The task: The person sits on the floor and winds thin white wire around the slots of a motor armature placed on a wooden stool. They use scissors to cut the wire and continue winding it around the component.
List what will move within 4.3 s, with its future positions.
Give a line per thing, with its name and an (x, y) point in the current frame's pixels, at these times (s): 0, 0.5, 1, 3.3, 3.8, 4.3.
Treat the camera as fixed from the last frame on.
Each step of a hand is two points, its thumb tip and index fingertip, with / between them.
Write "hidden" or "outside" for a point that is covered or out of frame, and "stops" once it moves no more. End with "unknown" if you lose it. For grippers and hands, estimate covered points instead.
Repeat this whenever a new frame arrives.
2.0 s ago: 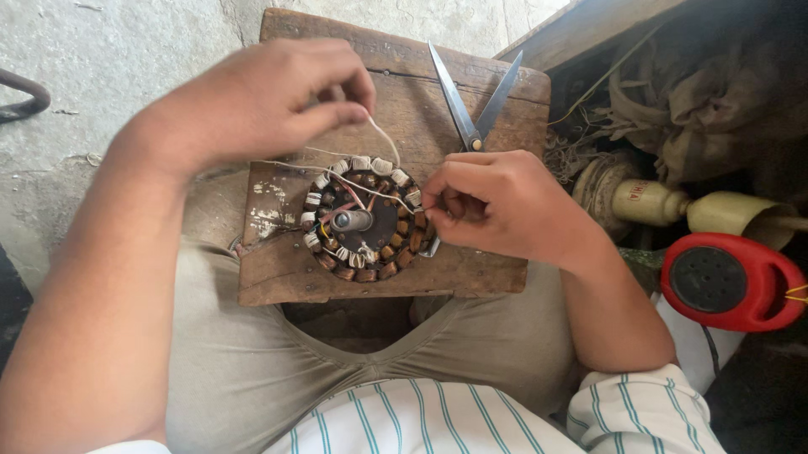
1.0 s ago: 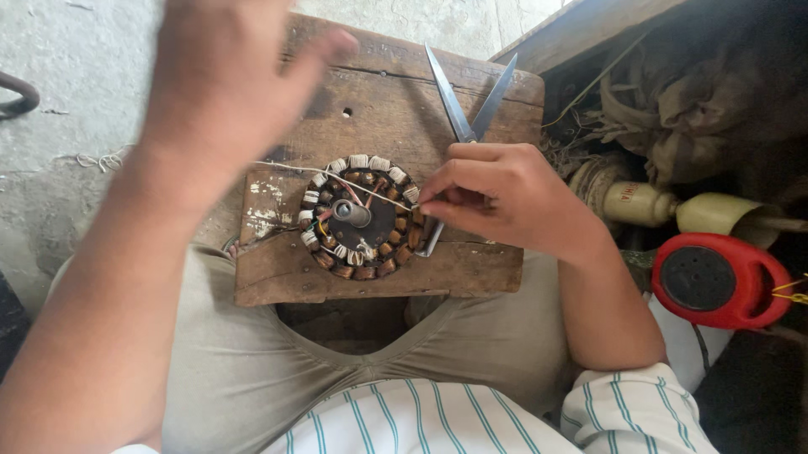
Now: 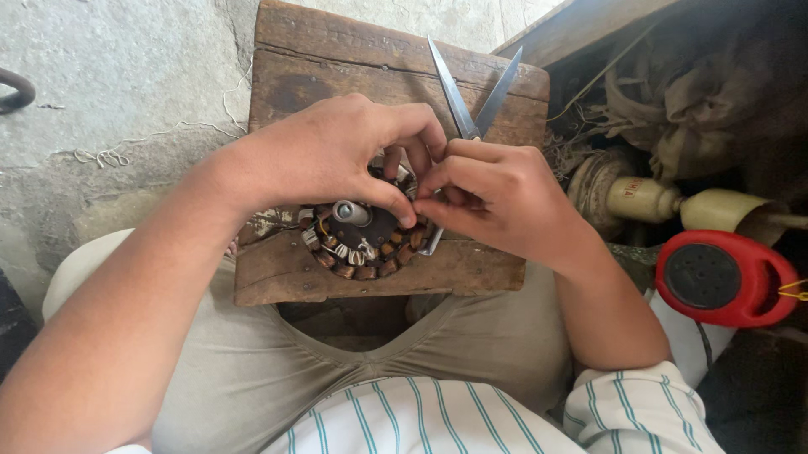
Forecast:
thin white winding thread: (414, 199) (426, 194) (420, 198) (366, 119) (485, 63) (349, 159)
left hand: (413, 227)/(434, 158) (412, 204)/(426, 158) (406, 199)/(405, 169) unknown
right hand: (420, 211)/(429, 191) (425, 208)/(446, 178) (437, 213)/(437, 217) (506, 142)/(487, 170) (546, 126)/(517, 146) (435, 207)/(435, 197)

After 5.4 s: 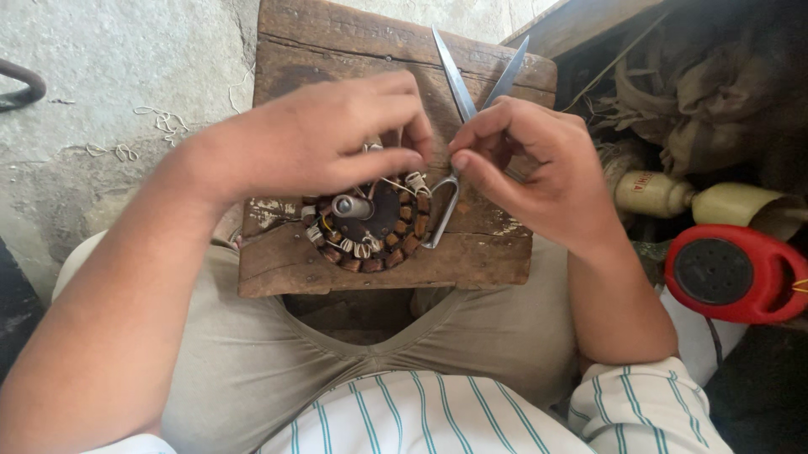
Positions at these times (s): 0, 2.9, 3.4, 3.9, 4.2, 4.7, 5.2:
thin white winding thread: (407, 187) (379, 113) (509, 172) (362, 173) (403, 191) (444, 176) (408, 187)
right hand: (462, 153)/(468, 146) (535, 117)/(506, 150) (644, 68)/(582, 93) (436, 198)/(438, 181) (434, 190)/(436, 175) (452, 154)/(457, 140) (432, 187)/(431, 179)

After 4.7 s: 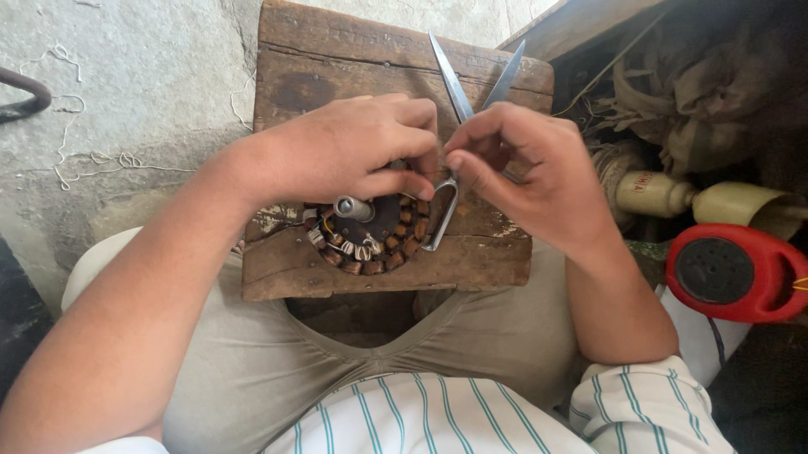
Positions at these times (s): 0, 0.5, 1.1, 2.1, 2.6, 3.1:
thin white winding thread: (444, 180) (409, 191) (420, 202) (404, 195) (414, 208) (431, 124)
left hand: (430, 196)/(419, 176) (429, 178)/(418, 164) (422, 189)/(411, 168) (434, 154)/(429, 164) outside unknown
right hand: (451, 159)/(456, 145) (433, 191)/(432, 183) (441, 216)/(447, 193) (458, 157)/(457, 137) outside/(755, 295) (484, 166)/(444, 190)

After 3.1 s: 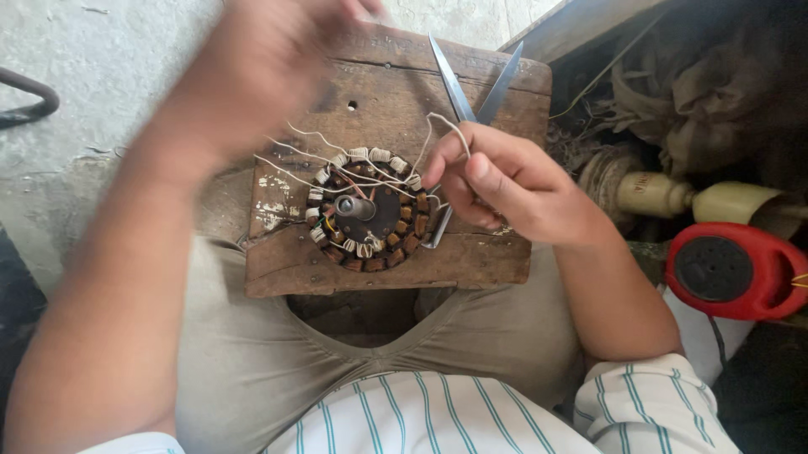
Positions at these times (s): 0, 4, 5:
thin white winding thread: (432, 120) (351, 159) (438, 180)
right hand: (484, 161)/(445, 186) (432, 189)/(431, 175) (460, 142)/(464, 137)

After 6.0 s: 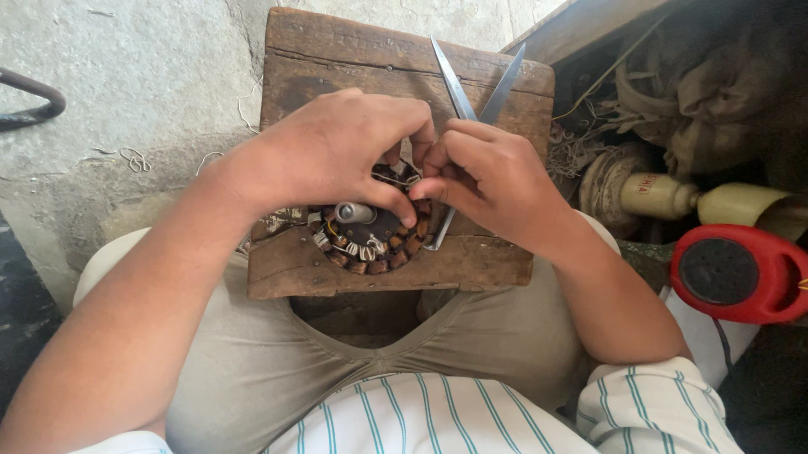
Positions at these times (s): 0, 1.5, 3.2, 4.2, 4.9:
thin white winding thread: (409, 180) (408, 189) (394, 132) (431, 72) (436, 79)
left hand: (415, 226)/(414, 152) (392, 167)/(395, 174) (369, 83)/outside (156, 25)/(144, 38) (189, 10)/(224, 52)
right hand: (413, 198)/(436, 173) (423, 211)/(427, 189) (486, 144)/(457, 165) (599, 79)/(557, 109) (526, 130)/(507, 153)

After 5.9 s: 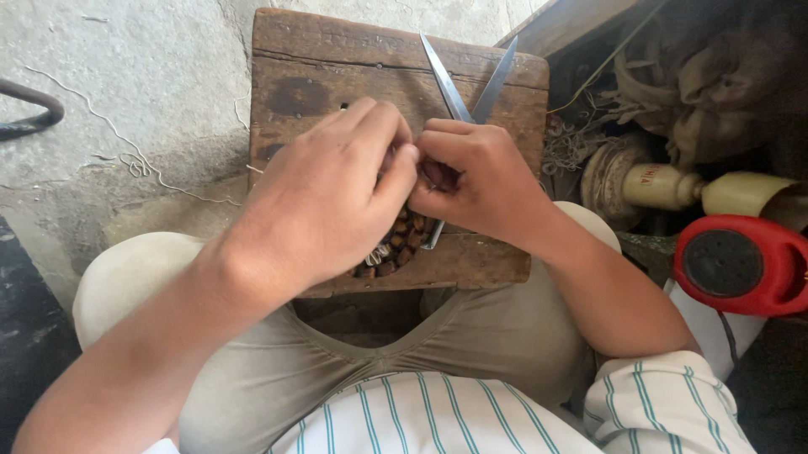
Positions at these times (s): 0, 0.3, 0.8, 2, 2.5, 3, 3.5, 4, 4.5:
thin white winding thread: (158, 177) (400, 176) (408, 195) (400, 193) (400, 191) (402, 196) (399, 190) (399, 195) (274, 170)
left hand: (410, 149)/(392, 150) (381, 136)/(380, 138) (392, 129)/(377, 141) (405, 114)/(372, 134) (409, 115)/(377, 135) (406, 117)/(374, 138) (405, 118)/(378, 134) (406, 119)/(379, 135) (392, 207)/(398, 195)
right hand: (409, 181)/(430, 168) (424, 179)/(422, 166) (419, 194)/(428, 185) (430, 193)/(433, 180) (420, 198)/(426, 186) (429, 195)/(433, 177) (420, 182)/(419, 154) (430, 199)/(436, 168) (425, 195)/(404, 165)

